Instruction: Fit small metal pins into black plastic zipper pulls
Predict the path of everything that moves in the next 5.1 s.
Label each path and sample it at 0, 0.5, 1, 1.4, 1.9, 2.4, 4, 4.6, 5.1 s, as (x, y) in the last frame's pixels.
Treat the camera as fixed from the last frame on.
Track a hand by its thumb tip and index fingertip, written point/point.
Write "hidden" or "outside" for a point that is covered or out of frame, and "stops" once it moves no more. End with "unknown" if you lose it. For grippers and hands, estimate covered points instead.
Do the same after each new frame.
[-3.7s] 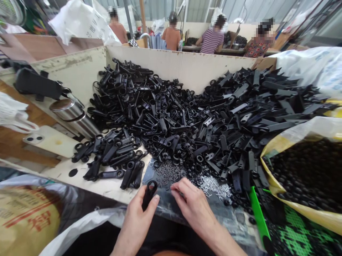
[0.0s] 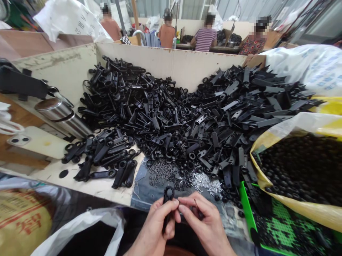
black plastic zipper pull with ring end: (168, 203) (169, 206) (170, 206) (168, 207) (167, 212) (166, 209) (158, 197) (166, 191) (155, 193)
flat black plastic cover plate: hidden hidden hidden hidden hidden hidden hidden (175, 197) (167, 195)
thin metal push rod: (196, 207) (202, 207) hidden hidden hidden (175, 214) (222, 178) hidden hidden
left hand: (180, 198)/(176, 208) (177, 218)/(180, 205) (176, 217)/(171, 196) (172, 218)/(177, 216) (173, 217)/(171, 217) (172, 208)/(172, 220) (164, 190)/(165, 193) (172, 187)/(173, 178) (160, 192)/(162, 180)
right hand: (181, 204)/(176, 201) (185, 203)/(180, 202) (176, 203)/(174, 205) (175, 209)/(171, 218) (179, 226)/(166, 214) (189, 225)/(174, 210) (220, 182)/(217, 173) (186, 205)/(180, 205) (174, 208)/(166, 199)

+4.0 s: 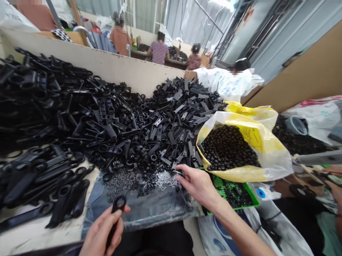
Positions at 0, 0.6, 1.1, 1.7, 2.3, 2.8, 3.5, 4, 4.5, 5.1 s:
black plastic zipper pull with ring end: (116, 215) (123, 205) (110, 213) (119, 208) (137, 223) (139, 218) (8, 199) hidden hidden hidden
flat black plastic cover plate: hidden (134, 207) (122, 209) (121, 212) (134, 232) (135, 225) (5, 205) hidden hidden hidden
black plastic zipper pull with ring end: hidden hidden hidden hidden hidden hidden hidden (110, 162) (108, 227) (110, 230)
thin metal push rod: (178, 172) hidden hidden hidden (143, 199) (158, 198) (109, 161) (122, 162) (154, 171) (126, 171)
left hand: (121, 205)/(126, 207) (129, 198)/(132, 187) (114, 209)/(120, 193) (122, 208)/(130, 197) (140, 233)/(141, 221) (134, 231)/(142, 227) (17, 199)/(12, 189) (68, 203)/(73, 190) (116, 202)/(122, 201) (113, 207)/(123, 202)
right hand: (177, 176)/(174, 169) (143, 210)/(141, 213) (131, 219)/(121, 214) (133, 229)/(123, 221) (128, 224)/(132, 224) (140, 209)/(145, 208) (106, 165)/(106, 160) (116, 165)/(118, 172) (150, 170)/(148, 174) (130, 170)/(133, 175)

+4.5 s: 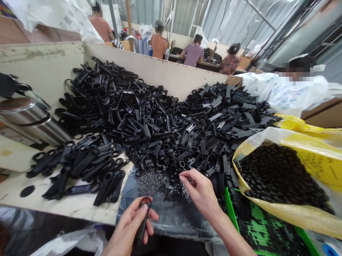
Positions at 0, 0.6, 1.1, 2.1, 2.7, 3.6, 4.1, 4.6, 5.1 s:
black plastic zipper pull with ring end: (142, 220) (143, 224) (148, 228) (158, 235) (159, 255) outside (159, 245) (152, 216) (147, 234)
thin metal push rod: (185, 178) (156, 170) (159, 188) outside hidden hidden hidden hidden hidden
left hand: (152, 200)/(152, 198) (148, 203)/(153, 199) (152, 210)/(158, 206) (161, 237)/(161, 220) (167, 254)/outside outside unknown
right hand: (182, 176)/(179, 179) (160, 170)/(162, 175) (163, 216)/(157, 203) (170, 239)/(160, 226) outside/(160, 251) unknown

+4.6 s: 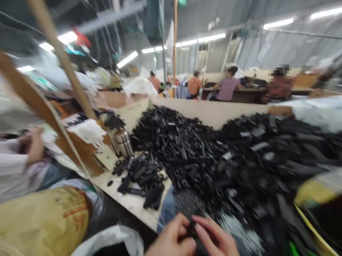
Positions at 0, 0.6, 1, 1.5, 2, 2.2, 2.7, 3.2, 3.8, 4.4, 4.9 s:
black plastic zipper pull with ring end: (191, 229) (187, 246) (187, 255) outside (164, 220) (168, 221) (168, 221) (189, 245) (183, 235) (185, 231) (187, 231)
thin metal push rod: hidden hidden hidden hidden (186, 218) (190, 221) (185, 214) hidden hidden (218, 237) (218, 241)
left hand: (203, 241)/(198, 233) (198, 239)/(192, 232) (200, 246)/(198, 250) (197, 250)/outside (176, 220)/(172, 222) (179, 221)/(177, 225) (181, 219)/(176, 227) (205, 249)/outside (197, 231)/(193, 245) (198, 231)/(198, 244) (199, 232)/(197, 245)
right hand: (191, 221)/(184, 209) (197, 225)/(189, 223) (195, 237)/(189, 230) (194, 244)/(188, 237) (186, 219)/(185, 221) (188, 219)/(186, 224) (187, 217)/(185, 221) outside (219, 227)/(214, 232) (202, 233)/(199, 242) (201, 238)/(198, 243)

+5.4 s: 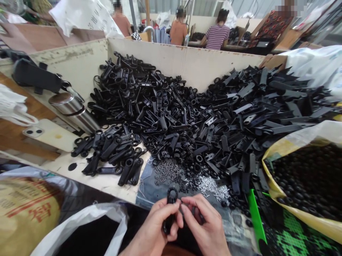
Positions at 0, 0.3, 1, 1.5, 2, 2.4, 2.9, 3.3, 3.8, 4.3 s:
black plastic zipper pull with ring end: (170, 208) (172, 211) (173, 207) (168, 208) (165, 204) (165, 204) (165, 203) (165, 203) (165, 203) (167, 208)
thin metal push rod: (197, 209) (204, 199) hidden hidden (180, 205) (171, 208) (172, 208) (171, 207) (170, 207) hidden
left hand: (179, 202)/(179, 206) (179, 209)/(184, 205) (181, 214)/(183, 211) (172, 209)/(173, 219) (170, 203)/(171, 202) (168, 203)/(170, 203) (171, 201)/(171, 208) (171, 203)/(170, 203) (169, 202)/(168, 201) (171, 208)/(172, 203)
right hand: (185, 205)/(181, 202) (188, 200)/(185, 199) (182, 206)/(177, 205) (180, 214)/(171, 210) (190, 219)/(178, 199) (185, 217)/(172, 206) (187, 218)/(172, 205) (188, 219)/(172, 205) (188, 228)/(173, 204) unknown

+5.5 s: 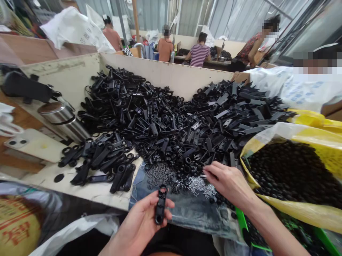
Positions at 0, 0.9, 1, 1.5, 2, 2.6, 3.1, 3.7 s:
black plastic zipper pull with ring end: (161, 205) (154, 196) (155, 196) (160, 195) (160, 198) (168, 212) (173, 208) (129, 190)
flat black plastic cover plate: hidden (168, 199) (162, 204) (162, 200) (161, 203) (165, 219) (168, 214) (125, 196)
thin metal push rod: (204, 176) hidden hidden hidden hidden (177, 198) (192, 200) hidden
left hand: (161, 197)/(167, 191) (159, 191)/(160, 181) (158, 191)/(161, 182) (163, 193)/(166, 185) (165, 195)/(166, 189) (169, 216)/(157, 187) (164, 222)/(171, 213) (118, 197)/(127, 193)
right hand: (205, 171)/(202, 174) (174, 212)/(167, 201) (171, 216)/(164, 206) (170, 219)/(163, 207) (166, 220)/(160, 207) (164, 213)/(161, 193) (171, 204)/(167, 190) (127, 181)/(128, 175)

